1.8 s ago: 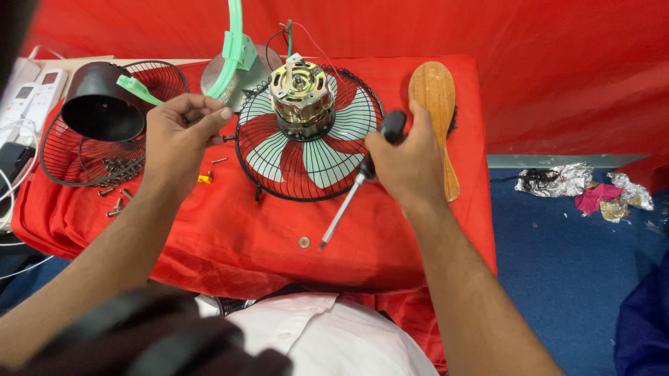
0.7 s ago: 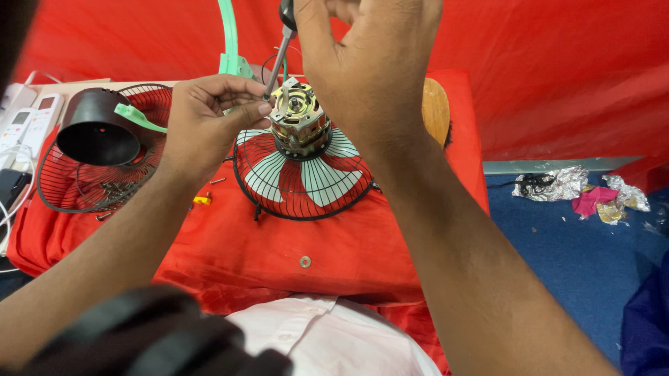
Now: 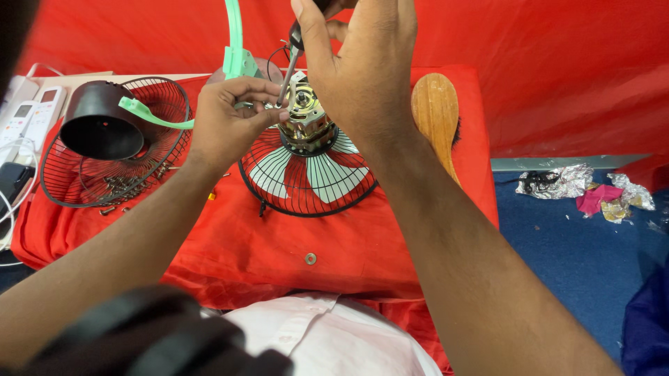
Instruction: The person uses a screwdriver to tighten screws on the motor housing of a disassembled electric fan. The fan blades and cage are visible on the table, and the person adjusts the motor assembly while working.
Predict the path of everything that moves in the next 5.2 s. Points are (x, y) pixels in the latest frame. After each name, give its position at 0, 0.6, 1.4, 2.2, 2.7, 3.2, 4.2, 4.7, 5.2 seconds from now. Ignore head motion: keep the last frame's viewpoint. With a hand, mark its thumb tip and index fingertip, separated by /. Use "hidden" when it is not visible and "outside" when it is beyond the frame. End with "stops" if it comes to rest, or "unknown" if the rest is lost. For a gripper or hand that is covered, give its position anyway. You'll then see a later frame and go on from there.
black-handled screwdriver: (296, 47) (303, 46) outside (344, 10) (344, 15) (344, 16) (331, 15) (322, 15) (319, 8)
small metal screw: (279, 106) (284, 106) (324, 52) (317, 79) (316, 82) stops
left hand: (283, 114)/(281, 93) (285, 115)/(281, 88) (323, 59)/(320, 47) (315, 90)/(314, 62) (315, 90)/(314, 64) (313, 91)/(314, 70) (315, 89)/(313, 73) stops
right hand: outside outside outside outside/(367, 6) outside outside outside outside outside

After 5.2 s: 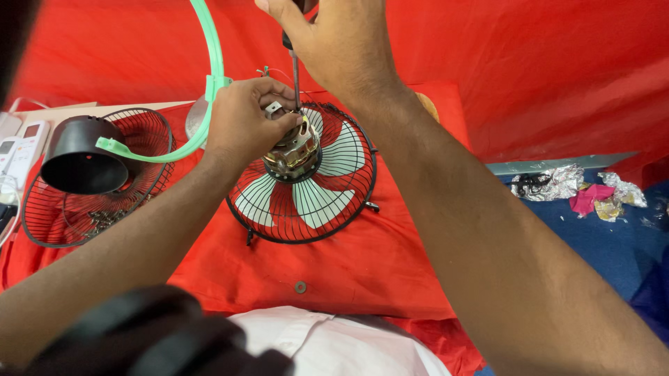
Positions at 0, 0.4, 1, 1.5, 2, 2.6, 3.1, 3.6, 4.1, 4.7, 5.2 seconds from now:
black-handled screwdriver: (292, 44) (285, 39) (293, 30) (293, 31) (294, 28) (299, 27) (299, 17) (296, 20) (293, 18) stops
left hand: (296, 118)/(289, 101) (297, 119)/(287, 100) (300, 123)/(288, 105) (300, 119)/(286, 110) (299, 119)/(286, 109) (302, 118)/(289, 111) stops
right hand: outside/(286, 6) outside outside outside outside outside outside outside outside outside outside

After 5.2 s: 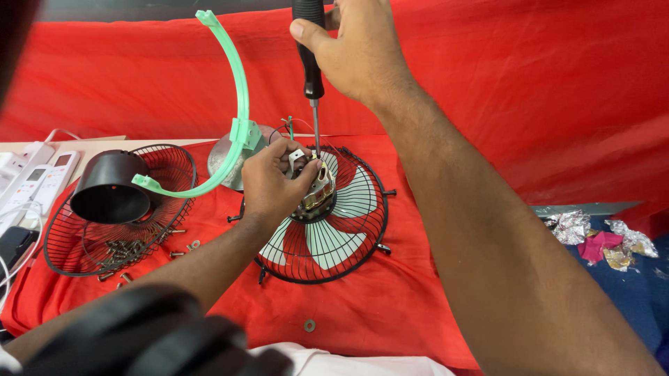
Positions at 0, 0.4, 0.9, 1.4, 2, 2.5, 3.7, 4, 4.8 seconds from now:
right hand: (295, 25)/(310, 13) (290, 23)/(309, 12) (296, 28)/(318, 25) (298, 31)/(325, 25) (298, 21)/(315, 19) (290, 28)/(317, 27) (317, 21)/(328, 20) (304, 32)/(334, 27) (307, 8)/(321, 16)

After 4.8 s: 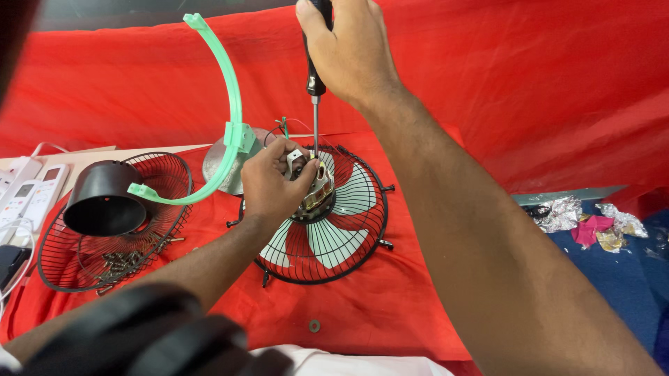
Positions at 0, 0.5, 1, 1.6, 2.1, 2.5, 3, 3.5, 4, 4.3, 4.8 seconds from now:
black-handled screwdriver: (316, 75) (316, 75) (320, 75) (320, 78) (302, 86) (313, 86) (317, 115) (334, 120) (379, 150) (366, 180) (345, 195)
small yellow plastic piece: hidden hidden hidden hidden hidden hidden hidden hidden hidden (211, 253) (222, 246)
small blue plastic piece: hidden hidden hidden hidden hidden hidden hidden hidden (194, 268) (194, 268) (214, 253)
left hand: (314, 161)/(303, 159) (314, 159)/(302, 156) (314, 158)/(302, 155) (317, 161)/(302, 154) (315, 162)/(305, 155) (313, 158)/(303, 151) (317, 158)/(310, 148) (321, 158)/(311, 141) (270, 219)/(248, 209) (207, 256)/(189, 249) (219, 254)/(207, 248)
right hand: (302, 3)/(316, 10) (297, 15)/(323, 25) (297, 24)/(326, 17) (303, 22)/(330, 32) (277, 35)/(305, 34) (284, 36)/(322, 30) (288, 69)/(317, 62) (343, 80)/(356, 104) (391, 128)/(429, 112) (387, 160)/(424, 133) (355, 168)/(388, 147)

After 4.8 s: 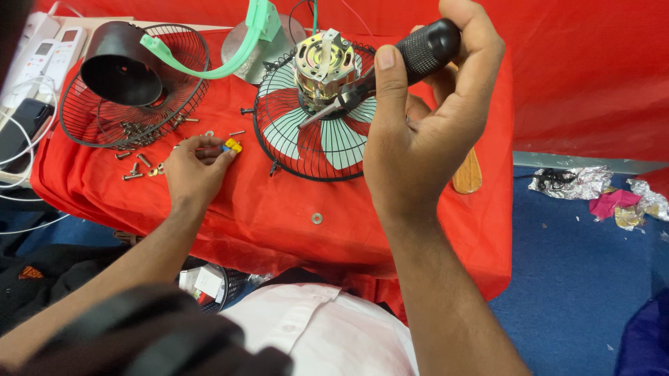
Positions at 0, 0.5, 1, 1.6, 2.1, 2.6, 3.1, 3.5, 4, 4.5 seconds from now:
black-handled screwdriver: (368, 84) (360, 90) (365, 94) (430, 126) (419, 176) (421, 180) (424, 191) (418, 196) (415, 202) (420, 218)
fan motor with blades and cage: (327, 103) (327, 103) (327, 103) (329, 108) (331, 113) (332, 114) (346, 116) (345, 119) (340, 119) (336, 119)
small yellow plastic piece: (234, 145) (253, 144) (234, 141) hidden hidden hidden hidden hidden (231, 149) (231, 149)
small blue plastic piece: (225, 148) (238, 138) (217, 142) hidden hidden hidden (216, 150) stops
left hand: (230, 152)/(219, 144) (222, 156)/(207, 135) (235, 148)/(229, 137) (261, 116)/(261, 124) (278, 114)/(277, 120) (282, 117)/(283, 115) (291, 118)/(293, 115) (282, 113)/(283, 124) (231, 165)/(220, 143) (227, 156)/(224, 145)
right hand: (387, 51)/(434, 22) (377, 53)/(423, 22) (385, 58)/(434, 25) (464, 56)/(496, 23) (386, 120)/(406, 142) (386, 129)/(409, 140) (394, 140)/(414, 153) (394, 143)/(413, 161) (394, 143)/(420, 153) (399, 168)/(407, 170)

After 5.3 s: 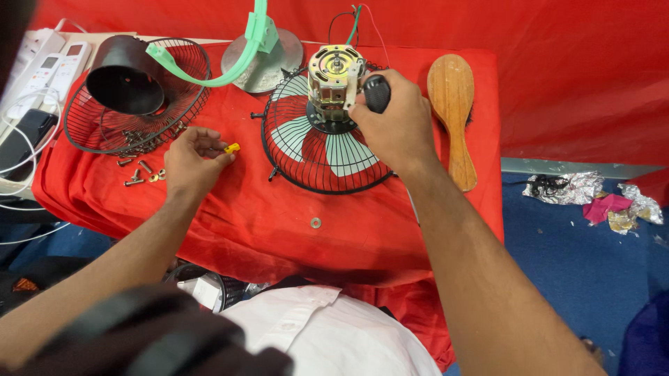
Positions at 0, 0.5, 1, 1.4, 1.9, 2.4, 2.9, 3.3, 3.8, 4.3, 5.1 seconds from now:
black-handled screwdriver: (385, 120) (361, 110) (353, 123) (333, 136) (326, 147) (326, 146) (377, 150) (398, 155) (419, 213) (387, 89) (355, 49)
black wire fan grille: (137, 97) (137, 97) (137, 97) (141, 104) (74, 74) (138, 98) (147, 101) stops
black plastic motor cover: (124, 75) (124, 75) (124, 75) (124, 75) (61, 70) (111, 77) (149, 75) stops
small yellow plastic piece: (232, 148) (229, 156) (237, 165) stops
left hand: (230, 156)/(218, 142) (232, 167)/(218, 143) (214, 173)/(194, 157) (136, 142)/(151, 149) (46, 110)/(75, 117) (111, 151)/(122, 154) (123, 150)/(131, 157) (231, 172)/(221, 155) (226, 149)/(212, 146) (230, 152)/(225, 151) (231, 145)/(226, 140)
right hand: (355, 108)/(364, 88) (325, 98)/(337, 56) (325, 108)/(332, 75) (310, 142)/(316, 123) (306, 156)/(313, 136) (305, 156)/(312, 137) (355, 155)/(361, 140) (377, 151)/(390, 133) (399, 165)/(427, 151) (371, 92)/(378, 73) (342, 53)/(350, 38)

